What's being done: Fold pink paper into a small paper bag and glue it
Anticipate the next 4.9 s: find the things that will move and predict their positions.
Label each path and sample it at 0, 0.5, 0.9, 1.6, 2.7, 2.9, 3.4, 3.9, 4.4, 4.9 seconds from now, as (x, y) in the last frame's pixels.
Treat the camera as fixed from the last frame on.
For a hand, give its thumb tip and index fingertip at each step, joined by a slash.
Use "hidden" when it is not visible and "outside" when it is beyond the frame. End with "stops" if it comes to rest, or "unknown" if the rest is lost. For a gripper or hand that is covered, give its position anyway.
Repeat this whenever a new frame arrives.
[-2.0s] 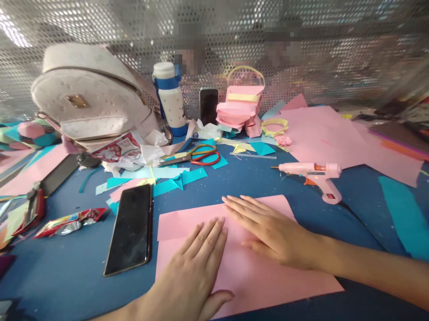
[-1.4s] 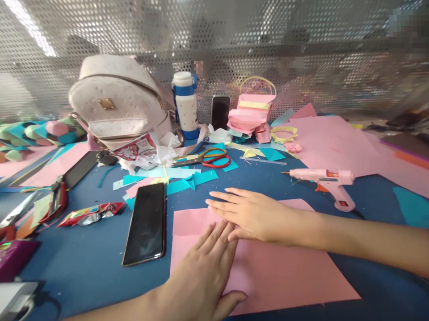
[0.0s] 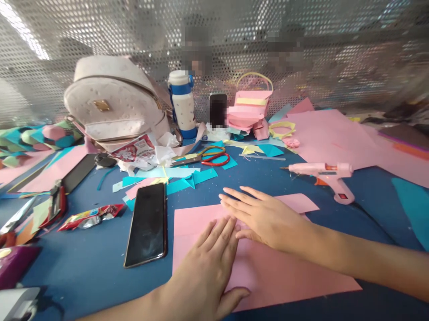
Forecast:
pink paper sheet: (253, 248) (248, 248) (250, 250) (245, 251) (255, 251) (257, 254) (251, 250) (247, 249) (254, 250) (250, 252)
left hand: (248, 293)/(243, 234) (243, 291)/(249, 229) (245, 291)/(252, 232) (206, 226)/(199, 222) (192, 212)/(198, 219) (217, 224)/(223, 220) (250, 285)/(242, 225) (228, 291)/(225, 224) (208, 267)/(192, 220) (210, 239)/(218, 220)
right hand: (232, 233)/(221, 204) (277, 224)/(268, 196) (297, 223)/(293, 193) (277, 216)/(278, 205) (319, 218)/(310, 227) (297, 222)/(283, 227) (249, 270)/(235, 219) (290, 283)/(278, 221) (321, 289)/(320, 229) (290, 246)/(271, 229)

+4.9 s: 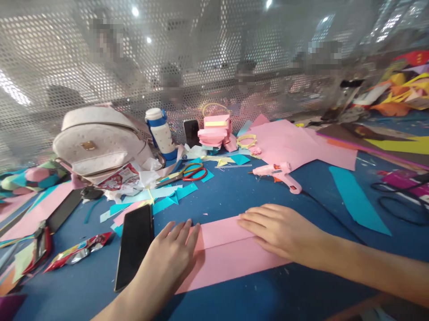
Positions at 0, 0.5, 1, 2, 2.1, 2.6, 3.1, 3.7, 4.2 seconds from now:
pink paper sheet: (225, 248) (220, 247) (220, 238) (210, 225) stops
left hand: (192, 244)/(197, 226) (184, 226)/(198, 213) (196, 240)/(211, 229) (228, 285)/(228, 248) (225, 277)/(233, 251) (221, 271)/(231, 247) (219, 269)/(227, 244) (215, 266)/(222, 239) (215, 266)/(223, 240)
right hand: (253, 235)/(238, 225) (242, 207)/(227, 202) (255, 253)/(235, 250) (221, 216)/(224, 217) stops

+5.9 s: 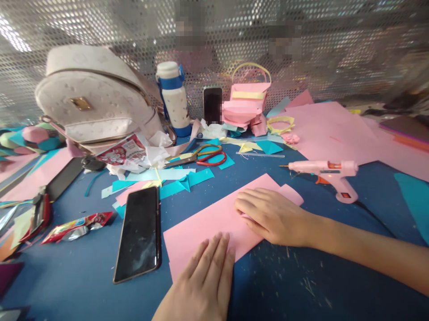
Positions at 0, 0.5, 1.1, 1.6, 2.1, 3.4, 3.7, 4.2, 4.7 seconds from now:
left hand: (229, 288)/(233, 250) (212, 290)/(210, 269) (222, 283)/(226, 255) (209, 270)/(223, 247) (214, 265)/(222, 245) (211, 275)/(217, 252) (214, 270)/(222, 244) (222, 280)/(248, 249) (226, 280)/(250, 248)

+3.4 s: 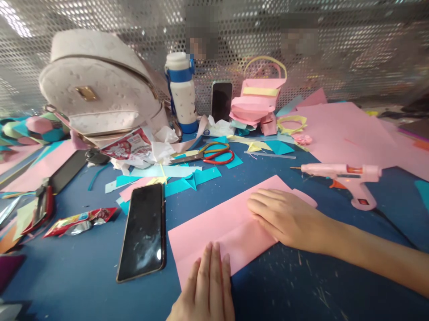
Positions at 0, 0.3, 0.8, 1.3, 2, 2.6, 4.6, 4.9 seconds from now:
pink paper sheet: (237, 226) (237, 227) (237, 227) (236, 228) (237, 228) (237, 228) (260, 241) (256, 233)
left hand: (220, 280)/(226, 256) (222, 275)/(231, 247) (230, 285)/(259, 255) (234, 285)/(261, 254) (234, 283)/(260, 253) (233, 281)/(260, 256) (261, 202)/(257, 203) (248, 191)/(244, 195)
right hand: (255, 215)/(254, 218) (255, 213)/(254, 217) (256, 214)/(252, 215) (256, 214)/(256, 220) (282, 312)/(249, 238) (314, 263)/(303, 206) (274, 225)/(256, 222) unknown

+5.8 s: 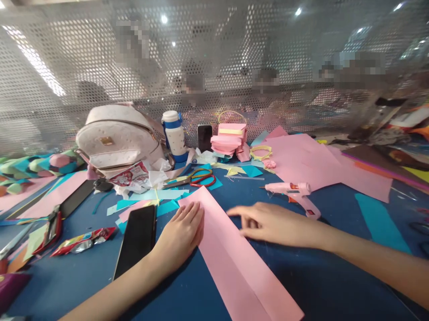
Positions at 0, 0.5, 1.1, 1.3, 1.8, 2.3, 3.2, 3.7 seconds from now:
left hand: (197, 226)/(206, 209) (199, 227)/(199, 205) (198, 227)/(204, 207) (198, 227)/(204, 207) (215, 259)/(231, 232) (225, 292)/(254, 276) stops
right hand: (241, 232)/(226, 219) (194, 192)/(194, 192) (198, 193)/(193, 190) (210, 211)/(194, 196) (256, 296)/(229, 256) unknown

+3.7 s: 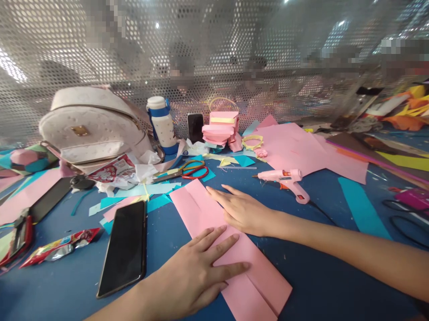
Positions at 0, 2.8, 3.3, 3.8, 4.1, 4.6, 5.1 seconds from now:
pink paper sheet: (219, 241) (219, 241) (219, 241) (219, 241) (221, 237) (215, 234) (227, 227)

